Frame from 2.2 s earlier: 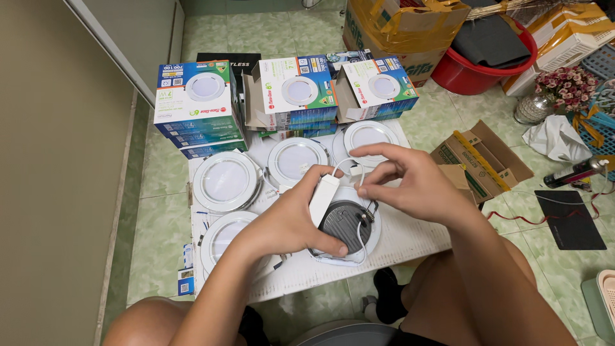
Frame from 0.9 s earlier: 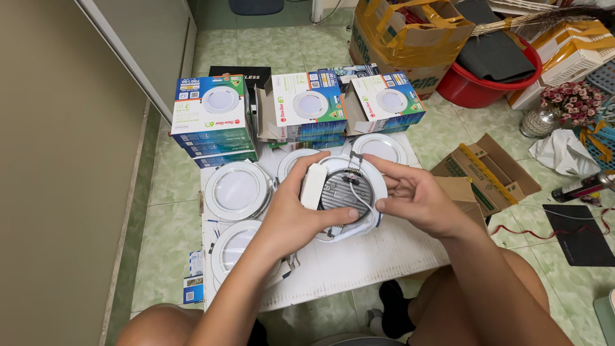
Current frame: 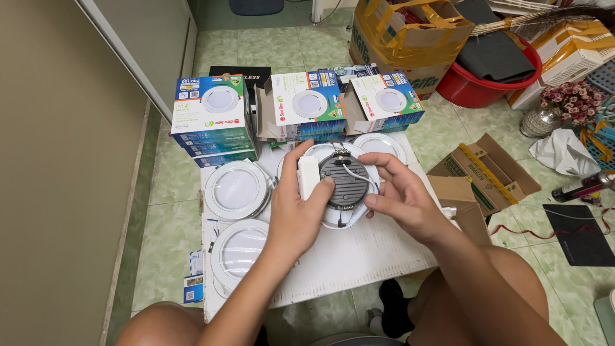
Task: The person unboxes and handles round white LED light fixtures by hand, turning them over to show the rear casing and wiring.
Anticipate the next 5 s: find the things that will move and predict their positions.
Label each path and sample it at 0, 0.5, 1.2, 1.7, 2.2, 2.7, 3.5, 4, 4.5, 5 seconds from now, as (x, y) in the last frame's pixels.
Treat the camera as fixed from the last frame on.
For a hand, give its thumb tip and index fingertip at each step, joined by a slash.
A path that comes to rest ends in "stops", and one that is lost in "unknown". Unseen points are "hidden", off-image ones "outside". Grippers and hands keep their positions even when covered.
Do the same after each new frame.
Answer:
round white LED downlight with grey finned back and wired driver: (341, 183) (356, 166) (358, 168) (356, 164) (362, 160) (334, 175) (331, 174) (337, 181) (341, 171) (358, 159)
left hand: (329, 181)/(313, 140) (323, 174)/(305, 138) (318, 182)/(314, 137) (315, 176)/(315, 143) (358, 201)/(332, 148) (320, 164)/(294, 160) (299, 148)/(305, 163) (298, 173)/(313, 177) (294, 172)/(313, 142) (306, 177)/(311, 132)
right hand: (366, 201)/(359, 160) (385, 182)/(383, 140) (380, 195)/(391, 159) (384, 194)/(399, 162) (383, 180)/(393, 150) (360, 187)/(350, 163) (365, 189)/(365, 171) (354, 213)/(370, 182) (362, 207)/(373, 185) (385, 183)/(398, 164)

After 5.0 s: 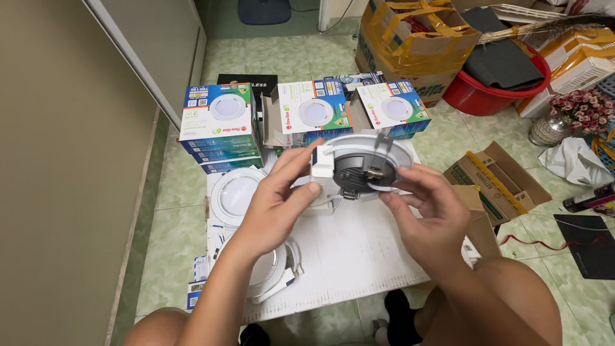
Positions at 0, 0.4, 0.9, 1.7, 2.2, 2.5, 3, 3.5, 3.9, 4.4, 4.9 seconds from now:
round white LED downlight with grey finned back and wired driver: (363, 168) (364, 168) (346, 185) (344, 182) (345, 188) (346, 186) (359, 171) (356, 174) (355, 178) (359, 181) (346, 194)
left hand: (312, 186)/(317, 141) (344, 195)/(327, 152) (333, 182)/(313, 176) (306, 163)/(308, 178) (304, 181)/(317, 188) (306, 183)/(324, 180) (318, 179)/(316, 156) (323, 178)/(318, 164) (324, 177)/(319, 168) (325, 184)/(322, 166) (306, 162)/(317, 161)
right hand: (391, 192)/(404, 173) (386, 190)/(395, 161) (373, 196)/(367, 172) (379, 191)/(376, 169) (359, 223)/(375, 192) (365, 223)/(376, 197) (384, 198)/(392, 170) (383, 194)/(385, 164) (384, 191)/(386, 163) (383, 203)/(381, 169) (372, 211)/(357, 191)

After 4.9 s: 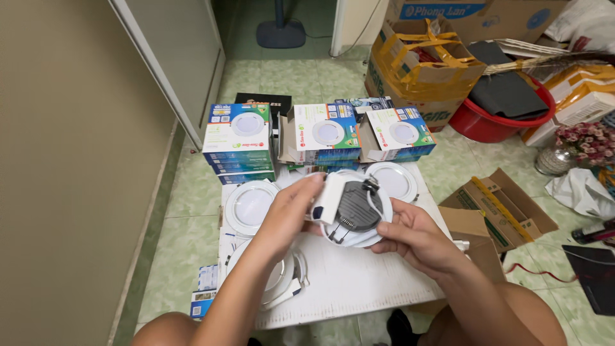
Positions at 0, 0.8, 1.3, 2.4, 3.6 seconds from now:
round white LED downlight with grey finned back and wired driver: (354, 208) (370, 201) (361, 223) (347, 230) (406, 179)
left hand: (319, 176)/(328, 176) (351, 206)/(350, 193) (317, 206)/(326, 191) (326, 236)/(328, 227) (310, 139)/(307, 157)
right hand: (378, 226)/(364, 206) (387, 229)/(376, 213) (382, 254)/(387, 184) (352, 264)/(382, 213) (446, 188)/(426, 170)

